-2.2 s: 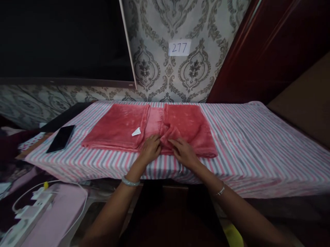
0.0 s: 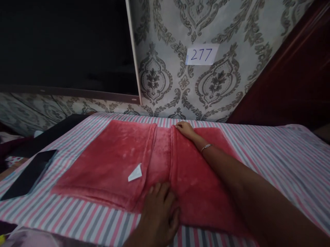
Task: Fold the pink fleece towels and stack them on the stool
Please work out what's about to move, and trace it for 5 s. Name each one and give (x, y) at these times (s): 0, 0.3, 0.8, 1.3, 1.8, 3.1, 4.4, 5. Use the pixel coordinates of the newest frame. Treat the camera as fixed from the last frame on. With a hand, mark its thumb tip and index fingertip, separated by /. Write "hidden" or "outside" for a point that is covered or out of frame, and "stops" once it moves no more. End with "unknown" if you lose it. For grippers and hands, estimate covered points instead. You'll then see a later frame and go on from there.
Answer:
pink fleece towel: (160, 168) (161, 166) (162, 166) (165, 166) (163, 168) (164, 167) (167, 169) (167, 172)
left hand: (174, 207)/(178, 199) (175, 204)/(178, 196) (175, 201)/(175, 198) (172, 201)/(175, 195) (172, 205)/(176, 201) (133, 170)/(137, 165) (143, 177)/(141, 170) (124, 168)/(122, 175)
right hand: (176, 126)/(174, 128) (182, 133)/(180, 123) (197, 161)/(195, 148) (174, 178)/(171, 161) (168, 162)/(169, 149) (169, 161)/(171, 148) (143, 163)/(136, 160) (144, 171)/(143, 168)

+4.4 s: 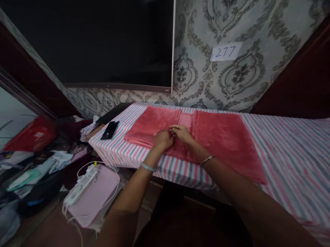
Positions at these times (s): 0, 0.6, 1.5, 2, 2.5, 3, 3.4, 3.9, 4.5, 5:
pink fleece towel: (188, 136) (188, 137) (186, 134) (186, 132) (187, 132) (221, 126) (218, 136) (221, 134) stops
left hand: (172, 138)/(170, 135) (160, 131)/(160, 134) (166, 139)/(165, 132) (138, 125)/(135, 126) unknown
right hand: (172, 131)/(167, 129) (172, 136)/(172, 133) (168, 136)/(167, 126) (161, 145)/(160, 136) (160, 139)/(159, 132) (247, 117)/(228, 119) (239, 130)/(238, 130) (250, 136)/(247, 132) (254, 145)/(257, 134) (255, 151)/(261, 142)

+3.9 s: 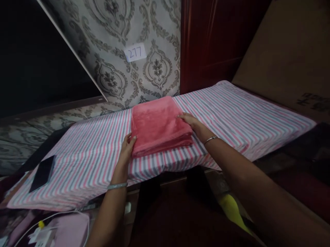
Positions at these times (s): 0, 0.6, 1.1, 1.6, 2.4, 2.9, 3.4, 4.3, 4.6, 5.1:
pink fleece towel: (159, 125) (159, 125) (158, 125) (157, 126) (144, 137) (137, 142) (126, 158) (148, 134) stops
left hand: (135, 135)/(133, 133) (144, 151)/(143, 137) (135, 152)/(130, 143) (137, 145)/(128, 139) (133, 152)/(141, 150) unknown
right hand: (176, 117)/(174, 115) (179, 123)/(182, 114) (182, 127)/(186, 118) (178, 128)/(177, 122) (158, 150)/(166, 131) (174, 138)/(179, 130) (156, 127)/(157, 132) (174, 125)/(174, 128) (180, 127)/(178, 127) (182, 142)/(182, 135)

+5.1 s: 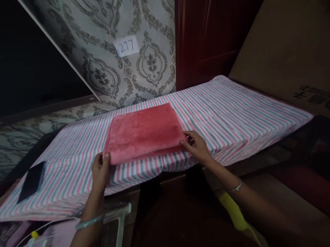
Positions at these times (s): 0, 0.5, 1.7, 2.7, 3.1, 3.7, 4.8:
left hand: (109, 153)/(110, 155) (119, 141)/(112, 131) (168, 112)/(176, 112) (159, 105)/(157, 108) (160, 104)/(157, 107) (161, 106)/(160, 108) (171, 118)/(170, 108)
right hand: (181, 141)/(181, 133) (161, 133)/(161, 118) (178, 108)/(174, 108) (168, 110)/(166, 110) (164, 109)/(162, 110) (158, 118)/(154, 115) (173, 102)/(169, 101)

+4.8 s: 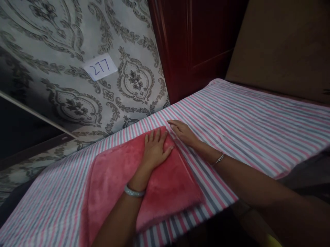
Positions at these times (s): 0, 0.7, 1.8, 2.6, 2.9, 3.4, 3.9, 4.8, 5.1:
pink fleece towel: (140, 185) (143, 180) (140, 183) (148, 185) (137, 203) stops
left hand: (172, 147)/(167, 132) (150, 158)/(146, 141) (97, 211)/(92, 200) unknown
right hand: (170, 126)/(165, 123) (168, 139)/(166, 130) (183, 168)/(184, 151) (182, 171)/(179, 151) outside outside/(102, 245) outside/(104, 241) (126, 176)/(123, 163) (131, 161)/(131, 147)

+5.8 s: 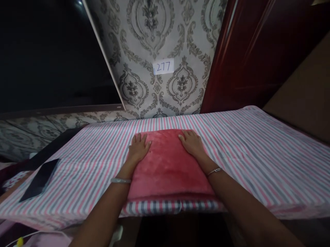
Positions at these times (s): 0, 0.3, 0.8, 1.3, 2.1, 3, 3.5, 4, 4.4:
pink fleece towel: (168, 163) (168, 163) (168, 163) (168, 163) (168, 165) (170, 162) (192, 191) (193, 198) (184, 170)
left hand: (150, 142)/(146, 136) (151, 142)/(146, 135) (166, 173)/(165, 155) (166, 184)/(165, 164) (135, 182)/(136, 167) (115, 177)/(121, 161) (128, 129)/(128, 127) (145, 165)/(144, 169) (123, 146)/(119, 142)
right hand: (180, 135)/(182, 133) (182, 135)/(183, 132) (177, 169)/(174, 153) (177, 177)/(173, 161) (204, 180)/(199, 162) (227, 166)/(218, 151) (211, 119)/(210, 123) (204, 137)/(203, 145) (226, 107)/(225, 107)

